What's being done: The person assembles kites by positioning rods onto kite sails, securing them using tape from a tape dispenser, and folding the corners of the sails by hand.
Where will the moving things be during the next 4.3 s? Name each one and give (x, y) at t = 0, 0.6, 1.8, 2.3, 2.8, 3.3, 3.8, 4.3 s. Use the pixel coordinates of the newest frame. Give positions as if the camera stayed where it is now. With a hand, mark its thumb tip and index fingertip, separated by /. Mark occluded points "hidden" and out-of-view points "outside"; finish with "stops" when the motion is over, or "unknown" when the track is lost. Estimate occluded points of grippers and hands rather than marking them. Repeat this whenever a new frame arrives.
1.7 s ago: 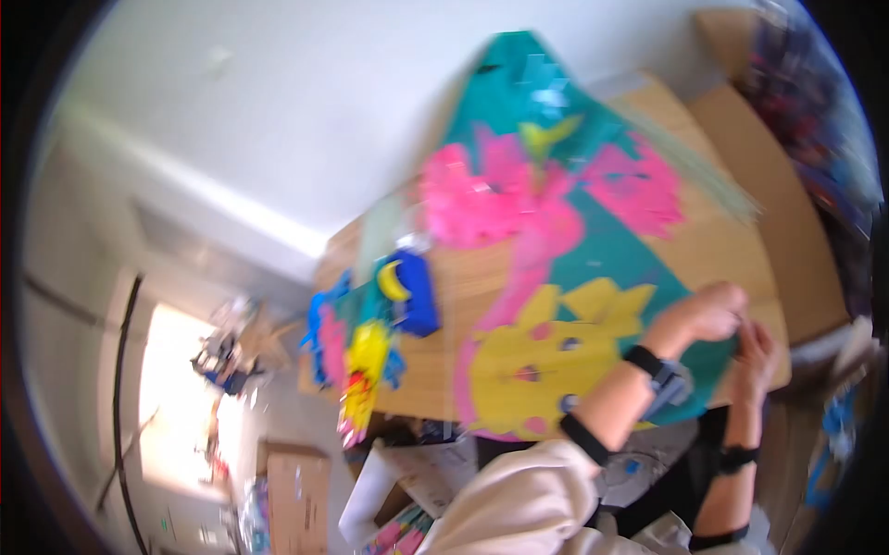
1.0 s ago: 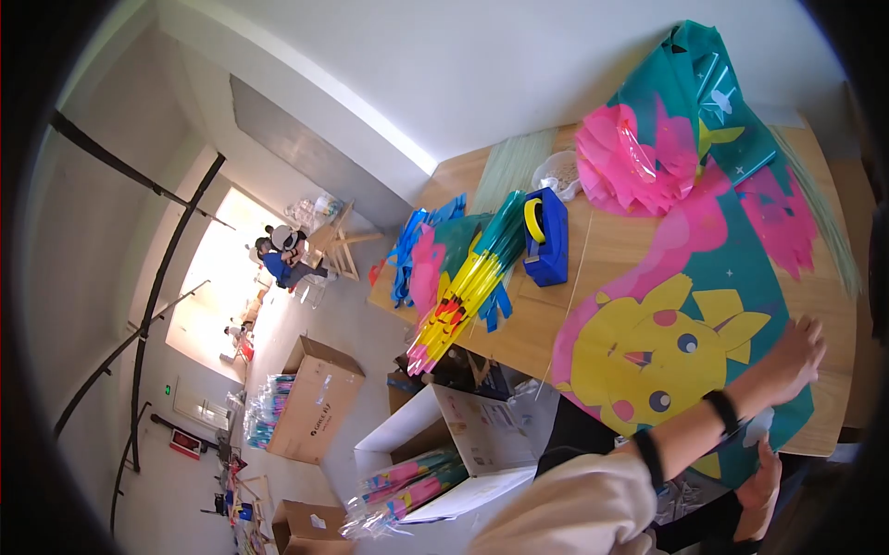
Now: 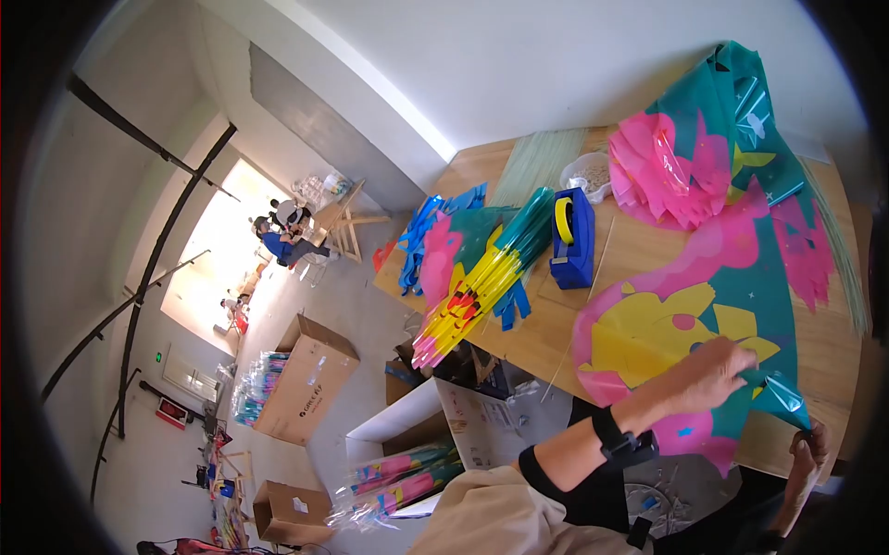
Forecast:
teal and pink Pikachu kite sail: (688, 333) (701, 376) (677, 365) (677, 364) (679, 362) (695, 359) (744, 357) (768, 364)
small piece of clear tape: hidden hidden hidden hidden (555, 269) (580, 309) (817, 401) (816, 408)
left hand: (737, 380)/(747, 366) (739, 300)/(738, 297) (555, 247)/(555, 245) (556, 250)/(551, 243) (554, 267)/(548, 267) (582, 302)/(574, 297) (817, 402)/(825, 383) (816, 402)/(823, 390)
right hand: (801, 443)/(808, 416) (812, 421)/(810, 419) (806, 408)/(802, 415) (805, 407)/(801, 411) (804, 405)/(800, 410) (803, 409)/(801, 415) (804, 419)/(804, 412) (803, 425)/(802, 416)

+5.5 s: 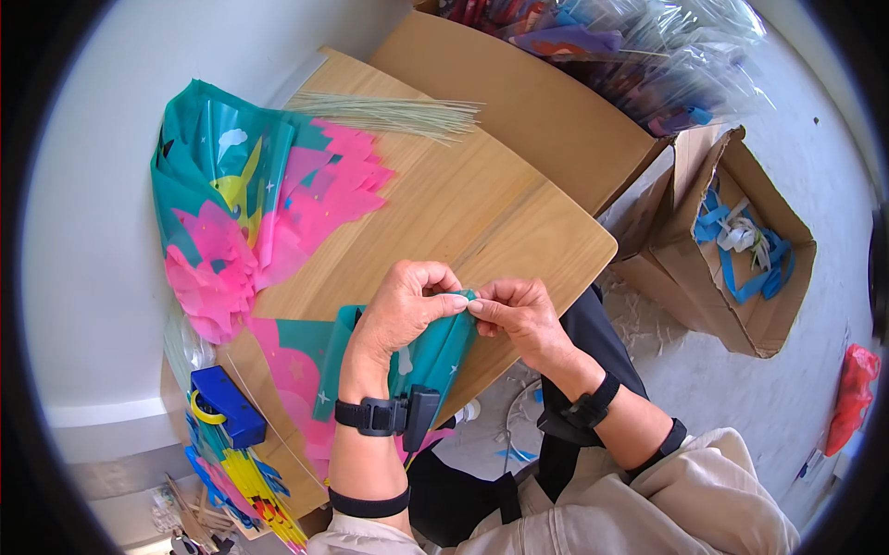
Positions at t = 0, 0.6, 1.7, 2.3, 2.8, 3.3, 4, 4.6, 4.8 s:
teal and pink Pikachu kite sail: (340, 368) (387, 390) (376, 437) (378, 433) (382, 437) (377, 435) (374, 428) (362, 428) (359, 426)
thin pale kite rod: hidden hidden (482, 385) (489, 385) (489, 388) (488, 385) (481, 370) (470, 361) (465, 354)
left hand: (468, 299)/(457, 297) (427, 351)/(407, 350) (495, 392)/(483, 381) (492, 389)/(475, 394) (494, 388)/(476, 393) (492, 385)/(478, 388) (485, 375)/(476, 378) (472, 368)/(462, 368) (466, 364)/(456, 363)
right hand: (470, 299)/(471, 307) (478, 285)/(476, 290) (512, 400)/(512, 399) (491, 329)/(503, 340) (491, 346)/(510, 359) (495, 353)/(502, 355) (489, 365)/(502, 351) (477, 362)/(480, 357) (475, 357)/(479, 356)

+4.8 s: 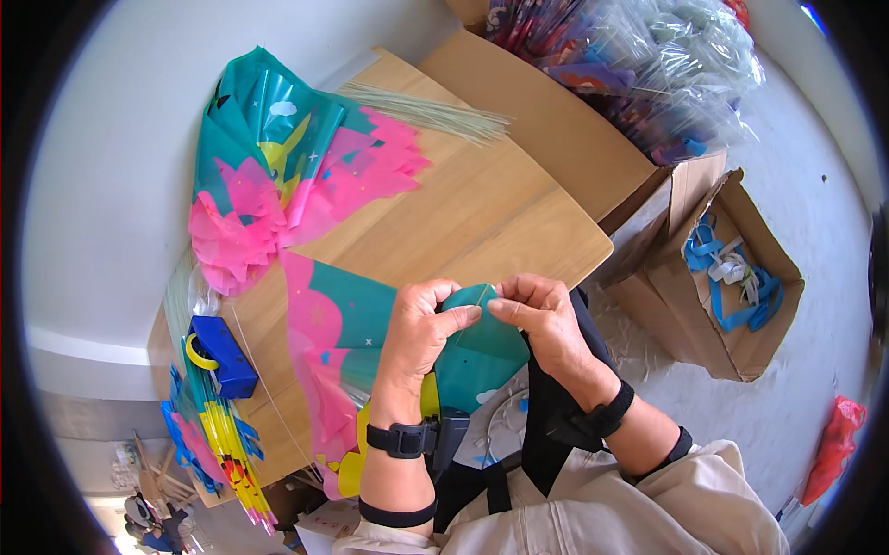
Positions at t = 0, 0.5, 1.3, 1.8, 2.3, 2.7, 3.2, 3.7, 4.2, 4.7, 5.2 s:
teal and pink Pikachu kite sail: (372, 354) (361, 367) (369, 369) (368, 372) (365, 370) (394, 373) (413, 352) (414, 353) (417, 357) (418, 358) (411, 347)
thin pale kite rod: (479, 300) hidden hidden hidden hidden hidden (457, 315) (457, 319) (455, 323) (453, 326) (459, 322)
small piece of clear tape: hidden hidden hidden (214, 387) (263, 397) (393, 326) (467, 289) (470, 290) (472, 291) stops
left hand: (479, 309)/(470, 307) (441, 296)/(422, 275) (214, 381)/(209, 378) (213, 392)/(207, 395) (256, 393)/(254, 400) (393, 330)/(380, 289) (467, 287)/(460, 257) (465, 283)/(460, 259) (465, 281)/(462, 260) (466, 290)/(457, 261) (480, 300)/(473, 281)
right hand: (488, 302)/(491, 303) (479, 283)/(485, 297) (487, 273)/(493, 285) (485, 273)/(491, 285) (481, 284)/(484, 288) (470, 290)/(476, 287) (478, 294)/(472, 289) (480, 299)/(472, 291) (479, 299)/(471, 293) (478, 295)/(473, 298) (485, 294)/(480, 294)

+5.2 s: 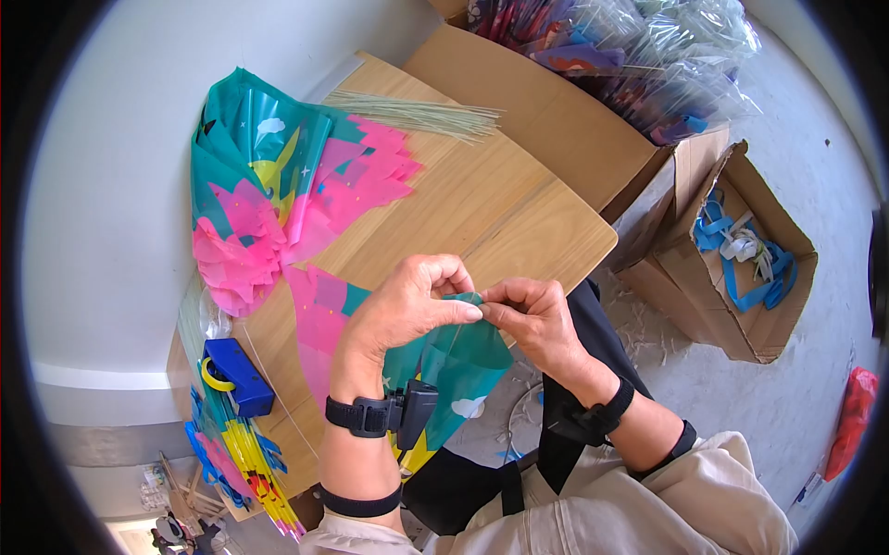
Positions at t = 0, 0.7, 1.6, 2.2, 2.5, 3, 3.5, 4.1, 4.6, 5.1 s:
teal and pink Pikachu kite sail: (410, 364) (412, 363) (375, 366) (378, 380) (381, 368) (352, 381) (313, 435) (144, 496) (221, 447) (223, 439)
left hand: (476, 311)/(468, 291) (468, 309)/(439, 310) (428, 436)/(401, 421) (388, 443)/(387, 449) (384, 443)/(380, 449) (353, 442)/(336, 422) (329, 492)/(322, 483) (181, 533)/(169, 530) (243, 464)/(237, 450) (191, 449)/(186, 445)
right hand: (482, 303)/(477, 303) (479, 298)/(488, 305) (513, 276)/(511, 290) (514, 341)/(499, 325) (513, 347)/(500, 335) (513, 342)/(516, 347) (527, 268)/(511, 257) (427, 316)/(433, 317) (450, 309)/(453, 310) (418, 334)/(421, 339)

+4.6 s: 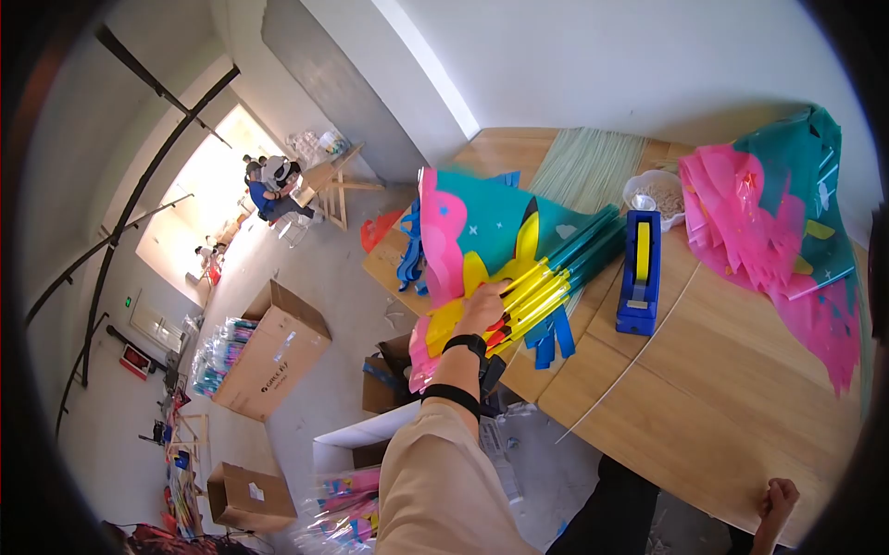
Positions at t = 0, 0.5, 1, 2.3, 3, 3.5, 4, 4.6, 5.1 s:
teal and pink Pikachu kite sail: hidden hidden (840, 286) (815, 246) (819, 351) (774, 417) (743, 404) (759, 430) (767, 423)
left hand: (493, 290)/(506, 275) (539, 243)/(535, 230) (815, 326)/(814, 320) (817, 206)/(812, 210) (800, 448)/(794, 445) (760, 487)/(776, 460) (752, 503)/(784, 455) (737, 533)/(778, 499) unknown

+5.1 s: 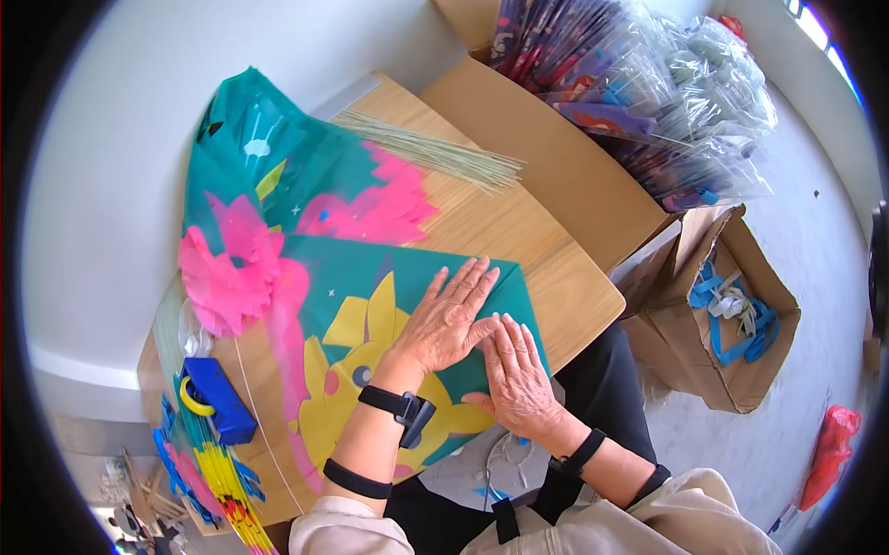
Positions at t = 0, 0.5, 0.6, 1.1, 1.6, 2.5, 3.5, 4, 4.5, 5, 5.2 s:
left hand: (498, 319)/(489, 264) (477, 290)/(469, 240) (445, 320)/(437, 267) (401, 369)/(400, 324) (361, 413)/(354, 374) (314, 427)/(284, 397) (387, 438)/(358, 406) stops
right hand: (471, 396)/(491, 332) (476, 406)/(499, 341) (470, 413)/(495, 345) (438, 470)/(421, 407) (410, 509)/(367, 459) (381, 485)/(350, 447) (485, 194)/(493, 188) (470, 214)/(478, 217) (459, 146)/(461, 146) (443, 150)/(446, 152) (434, 160)/(435, 164)

